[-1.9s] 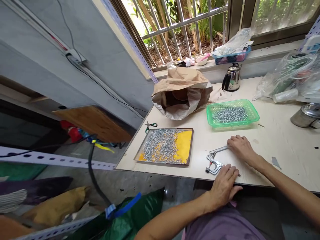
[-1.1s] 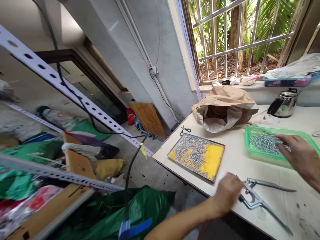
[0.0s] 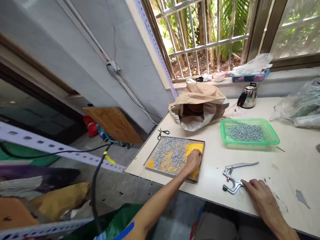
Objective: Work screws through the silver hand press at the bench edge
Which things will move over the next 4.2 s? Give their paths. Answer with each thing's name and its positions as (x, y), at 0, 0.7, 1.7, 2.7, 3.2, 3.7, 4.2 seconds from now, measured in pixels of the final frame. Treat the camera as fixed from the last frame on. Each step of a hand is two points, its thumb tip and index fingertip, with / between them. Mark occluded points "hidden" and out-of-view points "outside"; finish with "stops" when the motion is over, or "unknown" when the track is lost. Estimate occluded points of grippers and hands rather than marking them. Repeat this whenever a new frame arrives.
left hand: (199, 155)/(201, 156) (198, 162)/(202, 160) (189, 154)/(192, 154) (182, 142)/(181, 140) (215, 182)/(221, 183) (219, 180)/(221, 184) (234, 184)/(228, 186)
right hand: (251, 186)/(242, 180) (252, 182)/(243, 175) (249, 184)/(243, 174) (249, 184)/(241, 174) (253, 182)/(246, 181) (254, 183)/(246, 181) (256, 185)/(248, 183)

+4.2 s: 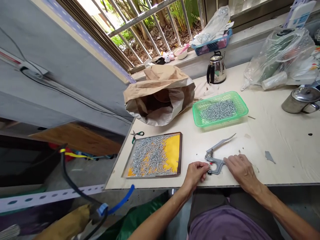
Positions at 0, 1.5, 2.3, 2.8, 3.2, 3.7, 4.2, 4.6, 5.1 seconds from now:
silver hand press: (217, 161) (217, 170) (229, 165) (215, 164) (214, 161) (214, 167) stops
small silver screw: (209, 167) (212, 175) (210, 172) (209, 170) (204, 154) (194, 127) hidden hidden hidden
small silver screw: hidden hidden hidden hidden hidden hidden hidden (189, 163) (207, 170)
left hand: (212, 165)/(208, 167) (213, 174)/(210, 173) (230, 166)/(226, 166) (242, 184)/(237, 167) (244, 187)/(240, 169) (208, 173)/(215, 169) (176, 162)/(178, 167) (188, 164)/(190, 163) (211, 168)/(207, 172)
right hand: (230, 160)/(224, 160) (229, 171)/(223, 155) (236, 162)/(237, 168) (235, 154)/(233, 150) unknown

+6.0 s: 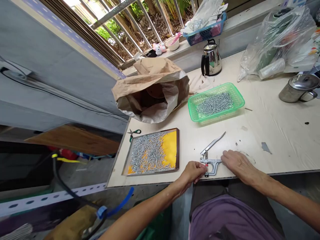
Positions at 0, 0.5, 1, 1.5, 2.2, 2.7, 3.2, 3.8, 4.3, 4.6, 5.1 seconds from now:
silver hand press: (213, 161) (212, 163) (217, 161) (221, 154) (209, 158) (202, 157) (202, 157) (211, 158) (212, 160) (212, 164) (212, 163)
small silver screw: hidden hidden hidden hidden hidden hidden hidden (202, 161) (205, 166) (206, 171) (206, 171)
left hand: (209, 168)/(205, 172) (210, 170)/(206, 174) (220, 168)/(216, 150) (224, 157)/(222, 152) (236, 172)/(233, 157) (185, 169)/(189, 167) (174, 155)/(178, 157) (202, 160)/(201, 162) (209, 166)/(204, 169) (211, 171)/(203, 175) (211, 170)/(203, 175)
right hand: (227, 162)/(222, 162) (225, 165)/(215, 141) (225, 164)/(220, 149) (226, 153)/(225, 155) (222, 134)/(222, 136) (197, 158)/(199, 162) (208, 132)/(205, 132) (227, 158)/(224, 164) (227, 159)/(223, 163) (225, 165)/(220, 160) (225, 165)/(213, 143)

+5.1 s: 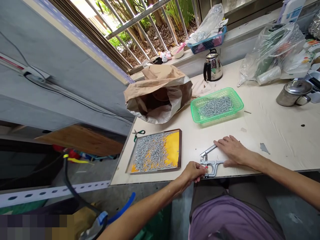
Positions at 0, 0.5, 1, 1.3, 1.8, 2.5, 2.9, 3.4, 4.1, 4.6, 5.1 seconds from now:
silver hand press: (213, 162) (218, 160) (222, 155) (211, 157) (212, 154) (210, 157) (210, 155) (212, 157) (212, 158) (212, 158) (212, 162)
small silver screw: (206, 170) (206, 168) (206, 166) (206, 165) (203, 143) (198, 107) hidden hidden hidden hidden hidden
small silver screw: hidden hidden hidden hidden hidden hidden hidden (203, 160) (205, 162) (205, 164) (206, 169)
left hand: (212, 169)/(203, 174) (221, 165)/(220, 152) (222, 156)/(221, 154) (228, 166)/(228, 155) (233, 172)/(232, 157) (182, 152)/(187, 148) (178, 152)/(180, 155) (202, 159)/(203, 160) (207, 162)/(203, 167) (209, 162)/(203, 168) (211, 169)/(203, 174)
right hand: (225, 164)/(213, 143) (225, 161)/(215, 148) (228, 150)/(228, 155) (227, 146)/(224, 141) (205, 163)/(207, 166) (202, 112)/(198, 110) (219, 156)/(217, 157) (228, 158)/(226, 163) (230, 161)/(226, 165) (231, 161)/(225, 165) (225, 165)/(218, 149)

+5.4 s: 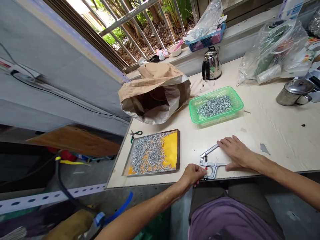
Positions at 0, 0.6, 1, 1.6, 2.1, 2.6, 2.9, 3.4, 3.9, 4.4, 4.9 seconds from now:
silver hand press: (212, 164) (218, 160) (221, 158) (210, 160) (204, 160) (204, 160) (204, 160) (207, 160) (207, 161) (208, 162) (210, 164)
small silver screw: (206, 172) hidden hidden (203, 164) hidden hidden hidden hidden hidden hidden hidden
small silver screw: hidden hidden hidden hidden hidden hidden hidden (164, 151) (200, 165) (204, 169) (205, 172)
left hand: (211, 171)/(202, 177) (221, 168)/(221, 153) (220, 163)/(220, 158) (234, 174)/(233, 162) (205, 184)/(210, 179) (164, 155)/(165, 158) (162, 155)/(165, 157) (164, 151)/(165, 154) (200, 163)/(200, 166) (205, 169)/(201, 174) (208, 171)/(201, 176)
right hand: (226, 168)/(216, 144) (227, 165)/(222, 154) (228, 158)/(228, 159) (227, 141)/(227, 142) (201, 162)/(203, 167) (204, 113)/(202, 111) (214, 155)/(214, 155) (217, 160)/(218, 164) (221, 160)/(218, 165) (221, 160)/(219, 167) (223, 165)/(213, 143)

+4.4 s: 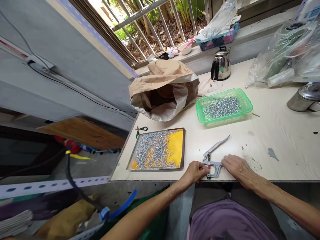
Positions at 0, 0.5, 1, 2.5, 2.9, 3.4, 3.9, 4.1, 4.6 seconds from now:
silver hand press: (214, 163) (216, 165) (217, 164) (215, 160) (214, 156) (217, 160) stops
small silver screw: (209, 170) (209, 173) (209, 173) (209, 166) (208, 147) (207, 116) hidden hidden hidden
left hand: (210, 170)/(206, 175) (213, 172)/(206, 177) (210, 169)/(206, 176) (238, 177)/(236, 162) (239, 179)/(238, 164) (207, 163)/(209, 158) (170, 153)/(172, 156) (175, 153)/(177, 156) (209, 164)/(207, 167)
right hand: (228, 162)/(225, 169) (229, 167)/(219, 144) (229, 167)/(224, 151) (229, 139)/(229, 142) (208, 164)/(211, 167) (210, 122)/(205, 121) unknown

